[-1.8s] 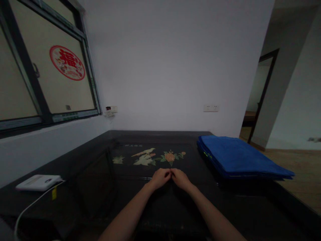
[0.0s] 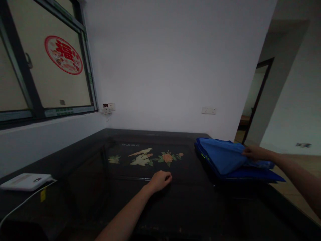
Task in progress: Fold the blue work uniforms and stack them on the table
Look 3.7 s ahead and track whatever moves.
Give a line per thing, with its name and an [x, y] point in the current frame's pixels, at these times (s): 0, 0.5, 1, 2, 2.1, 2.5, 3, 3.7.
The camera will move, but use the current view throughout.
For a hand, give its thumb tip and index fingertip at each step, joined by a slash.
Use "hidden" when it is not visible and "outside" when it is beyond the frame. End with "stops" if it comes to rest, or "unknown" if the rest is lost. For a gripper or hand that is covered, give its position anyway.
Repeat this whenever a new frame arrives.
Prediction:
light blue uniform with worn reflective stripe: [228, 156] [202, 164] [183, 186] [187, 114] [184, 95] [163, 138] [158, 183] [171, 193]
left hand: [171, 177]/[171, 181] [179, 181]/[177, 170] [170, 169]/[172, 167] [162, 25]/[157, 31] [162, 23]/[162, 29] [158, 59]/[160, 61] [161, 128]/[161, 127] [170, 217]/[165, 182]
right hand: [242, 153]/[249, 159] [186, 138]/[195, 141] [176, 142]/[187, 150] outside/[240, 42] [231, 11]/[237, 38] [196, 82]/[195, 91] [168, 170]/[169, 157] [170, 193]/[167, 186]

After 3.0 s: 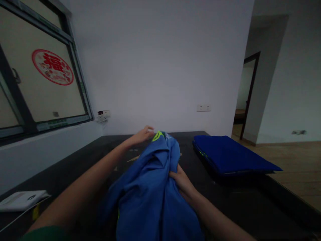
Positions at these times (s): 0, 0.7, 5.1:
light blue uniform with worn reflective stripe: [153, 187] [168, 196] [92, 160]
dark blue uniform with reflective stripes: [232, 155] [232, 155] [140, 168]
left hand: [154, 131]/[154, 130] [170, 221]/[164, 185] [129, 175]/[115, 162]
right hand: [163, 173]/[164, 159] [167, 196]/[165, 189] [162, 97]/[163, 102]

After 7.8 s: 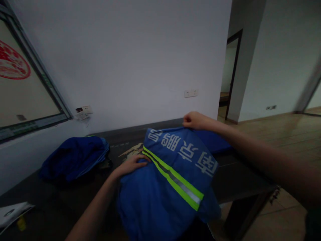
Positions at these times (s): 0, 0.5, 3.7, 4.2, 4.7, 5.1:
light blue uniform with silver reflective stripe: [168, 181] [165, 192] [60, 177] [65, 169] [70, 161] [69, 163]
dark blue uniform with white Anji logo: [213, 141] [213, 141] [213, 141] [213, 141] [213, 141] [206, 137]
left hand: [148, 164]/[151, 163] [148, 188]/[150, 187] [79, 179]/[62, 178] unknown
right hand: [183, 127]/[187, 130] [188, 159]/[182, 153] [215, 147]/[217, 149] [221, 139]/[224, 140] [222, 137]/[223, 138] [222, 131]/[222, 135]

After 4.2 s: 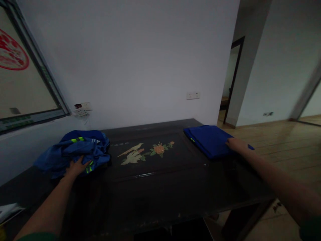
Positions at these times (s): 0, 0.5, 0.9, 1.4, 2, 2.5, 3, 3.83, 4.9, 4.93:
light blue uniform with silver reflective stripe: [65, 166] [71, 159] stops
dark blue uniform with white Anji logo: [215, 141] [215, 141] [212, 139] [206, 120] [181, 167] [163, 152] [185, 155] [131, 119] [157, 175] [158, 175]
right hand: [225, 142]/[227, 143] [225, 140]/[225, 141] [226, 134]/[226, 138] [204, 99]/[208, 101] [194, 100]/[206, 107] [189, 104]/[200, 111] [168, 102]/[181, 108] [178, 26]/[175, 67] [167, 123]/[170, 133] [167, 126]/[170, 134]

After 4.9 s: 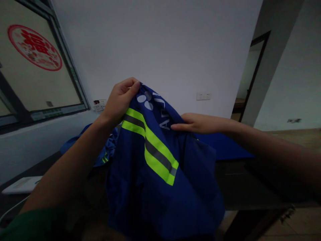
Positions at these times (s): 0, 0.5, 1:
dark blue uniform with white Anji logo: [160, 164] [175, 168] [190, 167]
left hand: [144, 81]/[139, 93] [136, 101]/[143, 101] [193, 198]/[202, 171]
right hand: [171, 123]/[174, 131] [176, 116]/[175, 121] [154, 94]/[154, 100]

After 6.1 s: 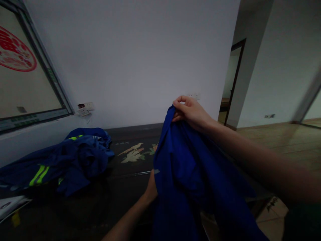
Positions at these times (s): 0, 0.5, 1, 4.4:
dark blue uniform with gray Anji logo: [196, 174] [182, 141] [172, 117] [70, 147]

